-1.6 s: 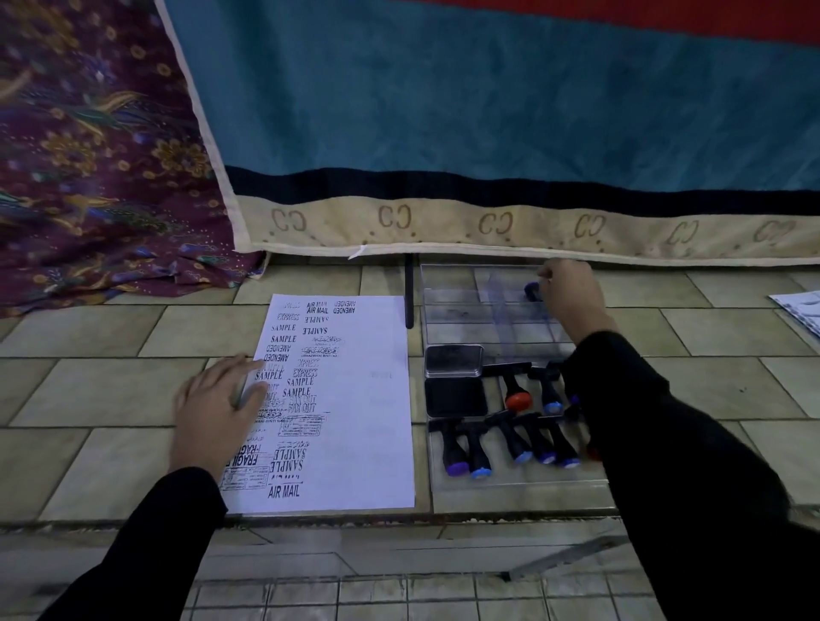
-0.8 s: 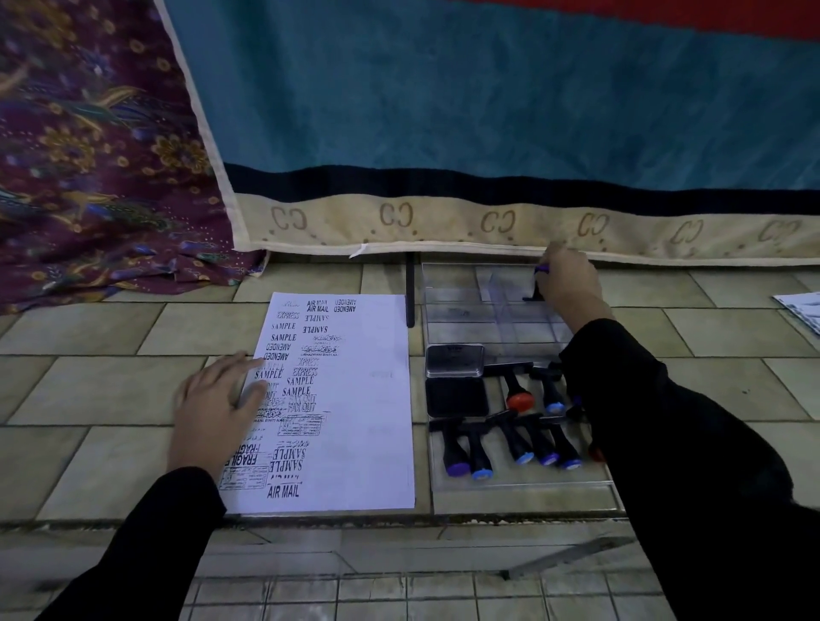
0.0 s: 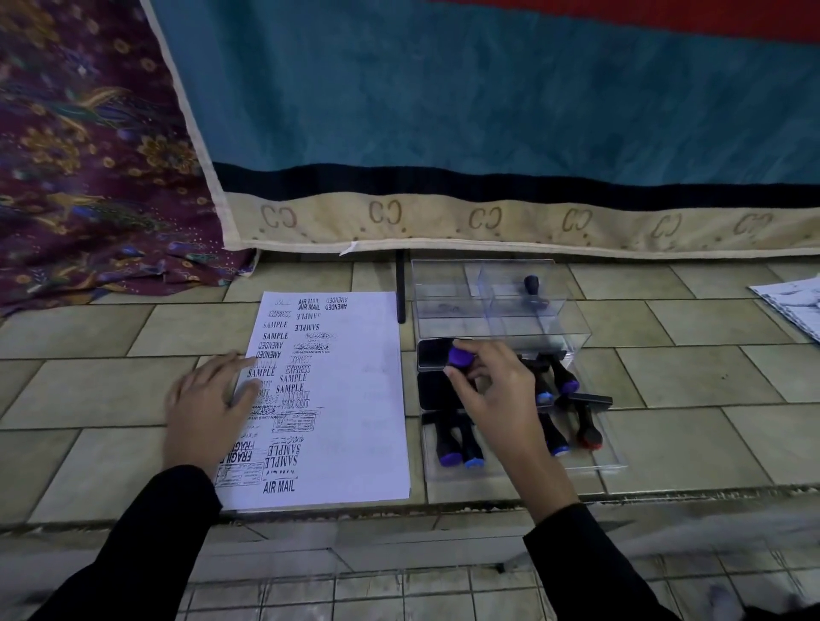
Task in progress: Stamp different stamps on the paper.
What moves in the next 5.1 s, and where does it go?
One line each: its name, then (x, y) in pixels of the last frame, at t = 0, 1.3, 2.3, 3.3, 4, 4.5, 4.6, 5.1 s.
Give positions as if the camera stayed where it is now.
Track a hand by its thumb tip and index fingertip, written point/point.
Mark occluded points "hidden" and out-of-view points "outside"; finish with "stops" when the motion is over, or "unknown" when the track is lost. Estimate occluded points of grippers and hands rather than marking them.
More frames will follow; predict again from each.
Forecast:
purple-topped black stamp: (460, 369) (358, 302) (329, 302) (441, 305) (452, 372) (453, 372) (452, 374) (452, 366)
right hand: (449, 367)/(455, 344) (354, 299)/(354, 289) (350, 300)/(335, 299) (445, 301)/(444, 279) (450, 368)/(443, 345) (443, 368)/(448, 353) (443, 373)/(447, 361) (441, 365)/(448, 357)

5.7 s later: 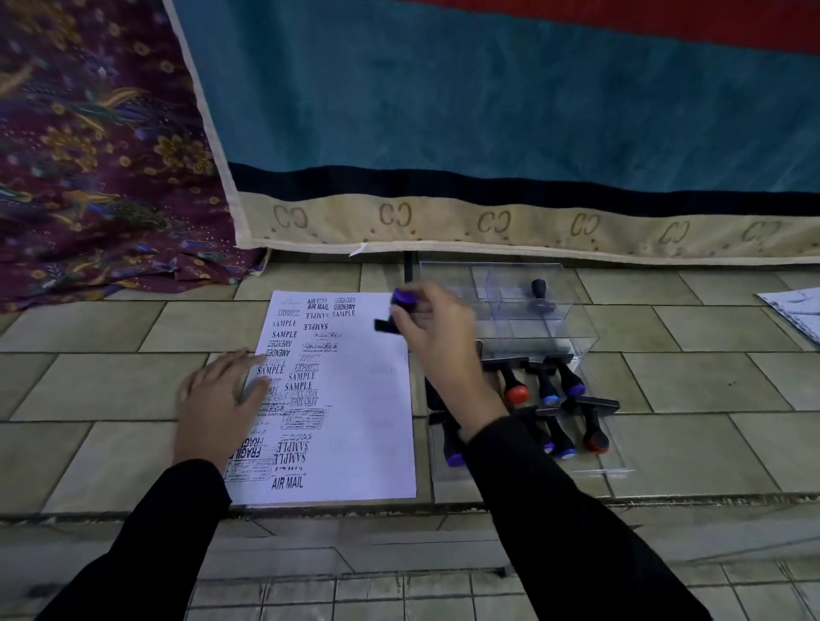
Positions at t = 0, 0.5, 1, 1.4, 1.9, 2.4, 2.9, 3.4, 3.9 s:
purple-topped black stamp: (398, 311) (345, 299) (339, 305) (336, 304) (336, 306) (334, 305) (477, 282) (547, 390) (547, 396)
right hand: (399, 310)/(404, 295) (350, 294)/(348, 291) (343, 299)/(340, 298) (355, 300)/(341, 298) (359, 305)/(341, 303) (361, 312)/(341, 292) (479, 293)/(481, 274) (535, 402)/(540, 387) (545, 356)/(552, 359)

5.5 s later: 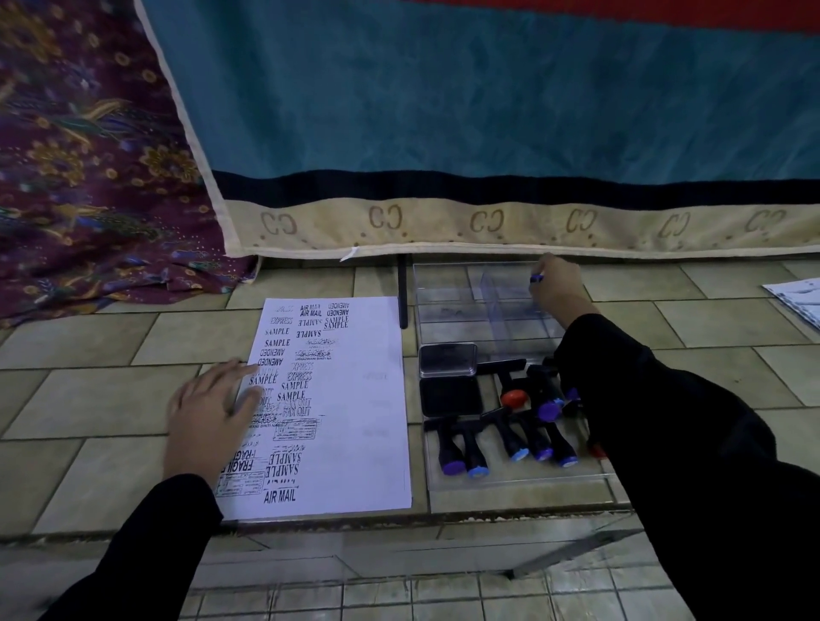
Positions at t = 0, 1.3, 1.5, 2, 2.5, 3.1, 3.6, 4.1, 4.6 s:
blue-topped black stamp: (537, 283) (455, 380) (456, 379) (360, 312) (336, 316) (334, 321) (441, 328) (458, 380) (456, 386)
right hand: (538, 281)/(539, 277) (450, 380)/(444, 360) (452, 378)/(445, 359) (362, 307)/(360, 297) (340, 310)/(336, 301) (343, 315)/(334, 314) (442, 328)/(439, 309) (455, 379)/(449, 355) (443, 384)/(445, 363)

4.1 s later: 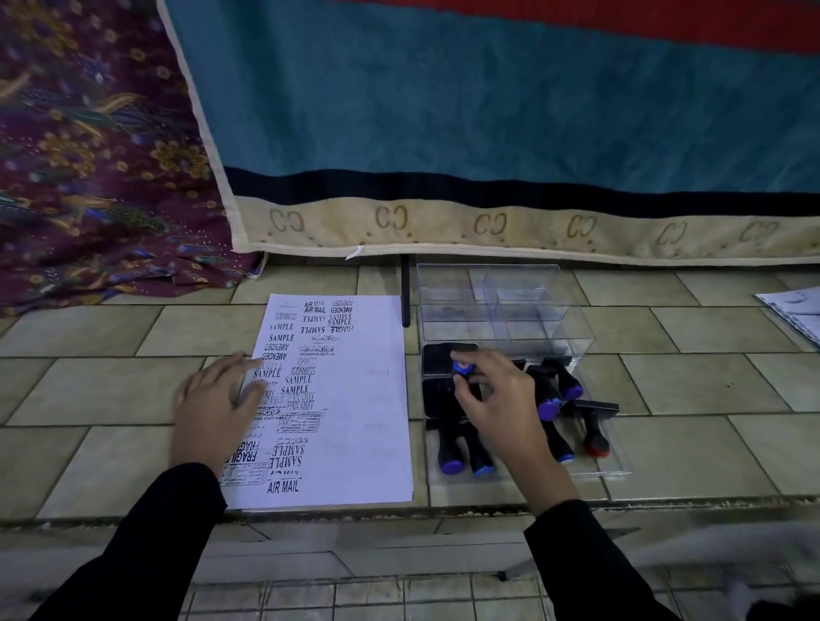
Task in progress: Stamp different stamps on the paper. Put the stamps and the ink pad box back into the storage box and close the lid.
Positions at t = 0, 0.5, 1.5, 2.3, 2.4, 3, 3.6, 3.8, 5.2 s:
blue-topped black stamp: (460, 378) (458, 383) (340, 319) (337, 327) (336, 328) (338, 325) (519, 325) (540, 374) (553, 386)
left hand: (261, 385)/(263, 363) (261, 385)/(263, 365) (260, 385)/(263, 364) (261, 385)/(263, 363) (260, 385)/(262, 363) (261, 384)/(264, 362) (262, 384)/(263, 364) (262, 384)/(264, 363) (244, 369)/(254, 359)
right hand: (458, 376)/(452, 353) (445, 381)/(447, 360) (339, 308)/(337, 295) (341, 317)/(344, 328) (341, 319)/(342, 330) (339, 315)/(336, 317) (528, 343)/(529, 321) (547, 394)/(543, 369) (545, 388)/(542, 368)

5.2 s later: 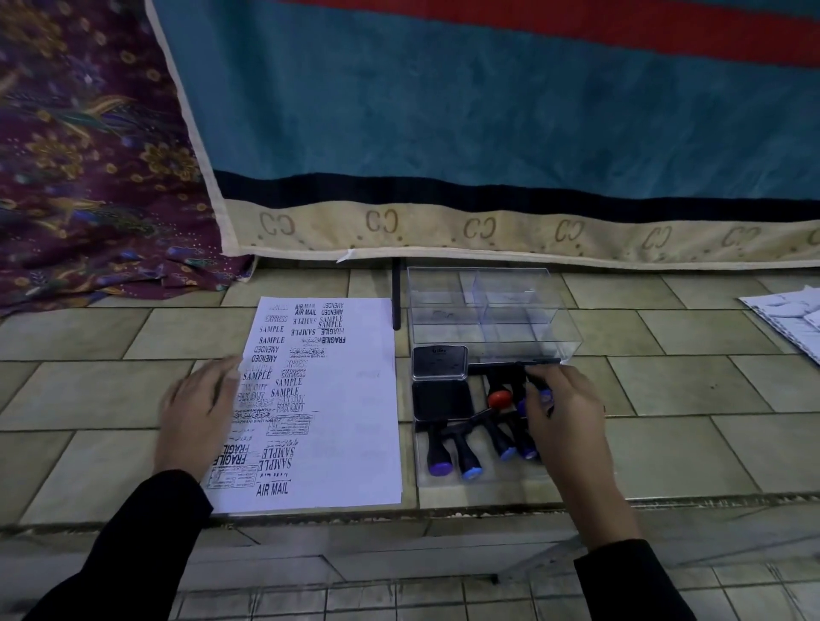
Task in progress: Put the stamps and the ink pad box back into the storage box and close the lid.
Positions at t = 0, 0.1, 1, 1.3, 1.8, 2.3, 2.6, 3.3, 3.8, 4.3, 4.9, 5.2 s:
Artline ink pad box: (442, 391) (442, 391) (443, 388) (444, 395) (443, 397) (440, 395) (441, 395) (456, 309) (442, 335) stops
left hand: (233, 372)/(243, 361) (237, 374)/(245, 365) (209, 371)/(221, 360) (382, 383)/(394, 370) (421, 394)/(417, 383) (421, 400)/(415, 380) (418, 396)/(412, 382) (385, 387)/(395, 379) (381, 385)/(392, 376) (382, 385)/(394, 379) (452, 471)/(446, 437) (449, 480)/(445, 449)
right hand: (532, 389)/(529, 370) (523, 386)/(518, 370) (469, 356)/(453, 336) (461, 372)/(458, 363) (457, 408)/(447, 388) (454, 413)/(444, 383) (450, 414)/(439, 374) (462, 328)/(457, 303) (455, 354)/(446, 331) (451, 353)/(444, 334) (452, 449)/(469, 427) (455, 458)/(474, 437)

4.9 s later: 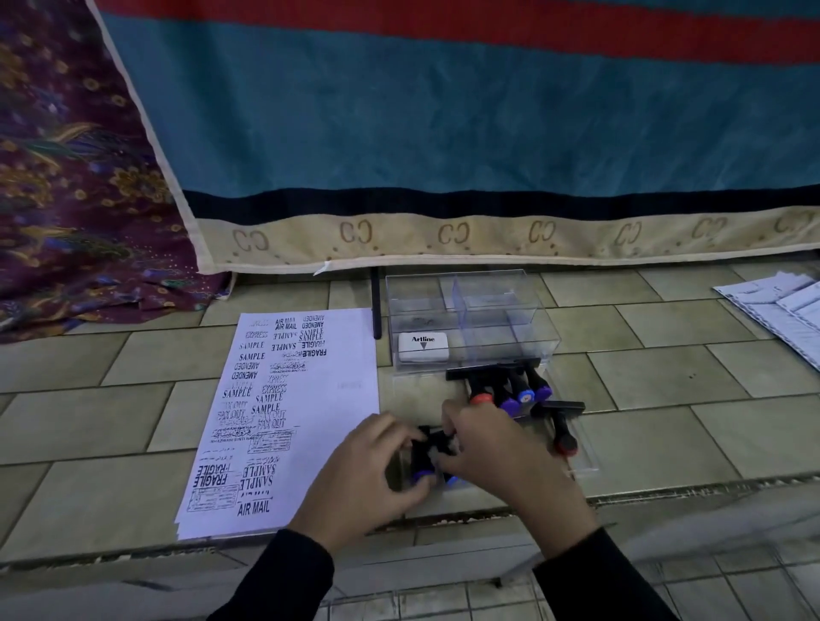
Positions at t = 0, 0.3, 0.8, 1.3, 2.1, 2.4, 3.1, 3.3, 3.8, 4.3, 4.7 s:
purple-topped black stamp: (420, 458) (420, 458) (418, 457) (395, 390) (407, 287) (405, 295) (406, 315) (406, 313) stops
blue-topped black stamp: (445, 453) (445, 451) (446, 455) (455, 395) (441, 285) (436, 292) (437, 308) stops
light-blue-topped black stamp: (482, 443) (482, 443) (482, 443) (482, 443) (482, 443) (482, 443) (482, 443) (482, 443) (484, 447) (478, 454) (454, 397)
left hand: (433, 478)/(427, 444) (431, 488)/(427, 456) (436, 486)/(423, 451) (401, 420)/(394, 390) (409, 263)/(399, 256) (405, 278)/(399, 280) (395, 288)/(397, 281) (419, 288)/(419, 275) (487, 455)/(484, 445) (483, 468)/(473, 444) (464, 401)/(466, 378)
right hand: (434, 456)/(450, 433) (438, 465)/(456, 442) (433, 471)/(451, 442) (459, 403)/(467, 390) (446, 275)/(443, 267) (447, 289)/(437, 288) (439, 296)/(436, 290) (460, 282)/(450, 277) (501, 408)/(492, 410) (492, 440)/(506, 421) (500, 449)/(501, 427)

